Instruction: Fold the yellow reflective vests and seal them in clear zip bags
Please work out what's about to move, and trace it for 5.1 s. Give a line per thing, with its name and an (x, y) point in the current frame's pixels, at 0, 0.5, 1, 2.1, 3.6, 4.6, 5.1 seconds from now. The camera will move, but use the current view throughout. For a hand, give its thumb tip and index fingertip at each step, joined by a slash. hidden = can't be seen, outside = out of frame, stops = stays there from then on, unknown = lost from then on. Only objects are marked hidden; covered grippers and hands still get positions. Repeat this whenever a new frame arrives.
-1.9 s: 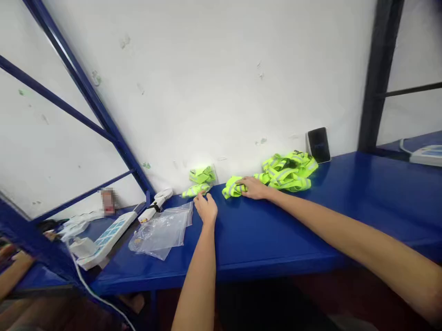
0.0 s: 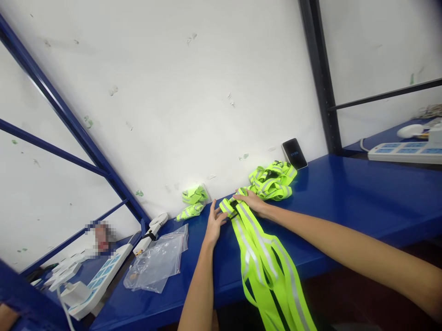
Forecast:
yellow reflective vest: (262, 262) (254, 264) (253, 265) (252, 271) (253, 265) (247, 263) (250, 267)
left hand: (226, 212)/(216, 200) (217, 205)/(219, 206) (216, 207)/(226, 203) (225, 208)/(224, 209) (227, 209)/(226, 205) (227, 211)/(224, 205) (224, 209)/(222, 204)
right hand: (233, 196)/(235, 194) (231, 210)/(229, 204) (234, 203)/(234, 209) (232, 209)/(228, 205) (232, 213)/(222, 194) (229, 211)/(222, 195) (228, 211)/(225, 204)

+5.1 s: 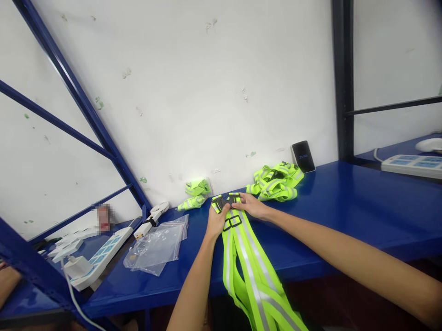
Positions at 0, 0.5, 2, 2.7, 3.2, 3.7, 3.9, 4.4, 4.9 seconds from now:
yellow reflective vest: (249, 261) (245, 259) (248, 260) (243, 252) (238, 250) (236, 246) (239, 235) (240, 224) (238, 222)
right hand: (232, 205)/(229, 199) (236, 201)/(232, 195) (241, 204)/(233, 200) (236, 205)/(231, 196) (236, 205)/(231, 198) (232, 204)/(225, 198) (234, 201)/(231, 189) (240, 198)/(235, 191) (239, 195)/(237, 188)

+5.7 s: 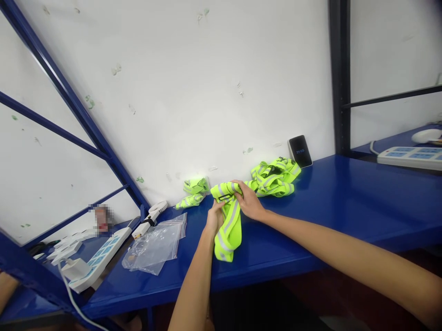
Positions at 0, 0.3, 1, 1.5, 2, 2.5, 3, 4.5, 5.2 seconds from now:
yellow reflective vest: (229, 216) (230, 217) (232, 214) (229, 202) (228, 195) (233, 200) (228, 207) (226, 216) (221, 213)
left hand: (226, 201)/(225, 192) (217, 194)/(227, 193) (222, 211)/(220, 200) (225, 200)/(224, 195) (230, 202)/(223, 192) (233, 208)/(225, 194) (219, 202)/(224, 200) (217, 211)/(220, 205) (177, 249)/(172, 219)
right hand: (238, 194)/(229, 184) (239, 200)/(226, 194) (238, 201)/(232, 183) (236, 198)/(230, 184) (243, 198)/(227, 192) (245, 202)/(227, 192) (241, 207)/(223, 204) (243, 218)/(217, 212) (226, 219)/(216, 207)

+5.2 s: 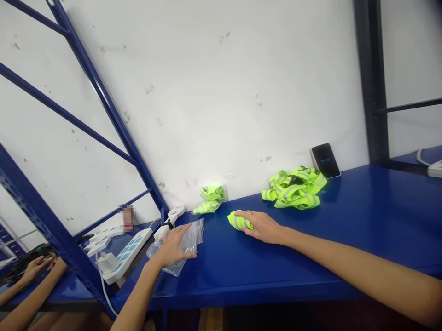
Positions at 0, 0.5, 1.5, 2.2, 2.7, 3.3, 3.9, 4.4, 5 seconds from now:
yellow reflective vest: (240, 221) (254, 208) (254, 213) (254, 212) (239, 220) (241, 236) (248, 237) stops
clear zip bag: (180, 244) (222, 219) (230, 223) (232, 221) (237, 219) (246, 233) (251, 235) stops
left hand: (196, 252)/(191, 223) (253, 223)/(234, 192) (261, 229)/(245, 200) (258, 224)/(249, 199) (257, 223)/(252, 202) (233, 195)/(237, 202) (257, 215)/(256, 217) (255, 210)/(256, 213) (257, 212)/(256, 217)
right hand: (245, 228)/(234, 214) (256, 204)/(250, 195) (255, 209)/(250, 199) (250, 204)/(254, 200) (251, 226)/(250, 223) (256, 210)/(266, 219) (261, 220)/(262, 221) (259, 217)/(261, 221) (256, 215)/(258, 219)

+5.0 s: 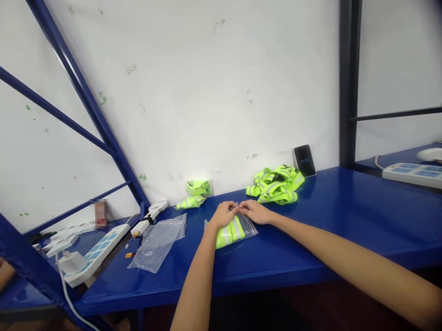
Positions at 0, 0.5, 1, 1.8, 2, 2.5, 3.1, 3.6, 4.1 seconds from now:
yellow reflective vest: (229, 232) (230, 230) (227, 231) (239, 246) (239, 246) (236, 239) (220, 191) (218, 196) (218, 196)
clear zip bag: (232, 230) (232, 229) (228, 229) (239, 246) (238, 246) (235, 238) (223, 189) (222, 195) (222, 195)
left hand: (240, 208)/(239, 212) (236, 207)/(238, 210) (231, 205)/(233, 206) (237, 220)/(233, 222) (236, 218)/(227, 224) (229, 209)/(226, 217) (184, 207)/(191, 204) (211, 205)/(212, 202) (216, 207)/(218, 209)
right hand: (239, 210)/(241, 214) (240, 212)/(244, 218) (241, 212)/(241, 216) (238, 217)/(238, 220) (237, 218)/(238, 224) (237, 213)/(237, 217) (238, 177)/(237, 180) (260, 192)/(259, 182) (269, 194)/(262, 189)

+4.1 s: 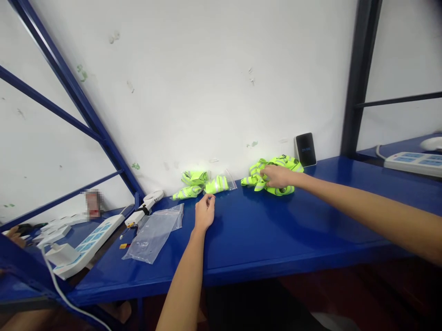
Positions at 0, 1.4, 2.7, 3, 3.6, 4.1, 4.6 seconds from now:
yellow reflective vest: (272, 179) (213, 198) (215, 195) (220, 185) (231, 187) (229, 190) (235, 185)
left hand: (214, 196)/(216, 197) (217, 195)/(216, 186) (196, 190)/(206, 189) (200, 190)/(210, 201) (226, 198)/(225, 195) (220, 195)/(222, 188) (221, 195)/(225, 209)
right hand: (269, 182)/(262, 177) (235, 191)/(229, 191) (229, 204)/(233, 206) (239, 183)/(238, 181) (238, 183)/(236, 177) (241, 192)/(233, 175) (250, 182)/(250, 158)

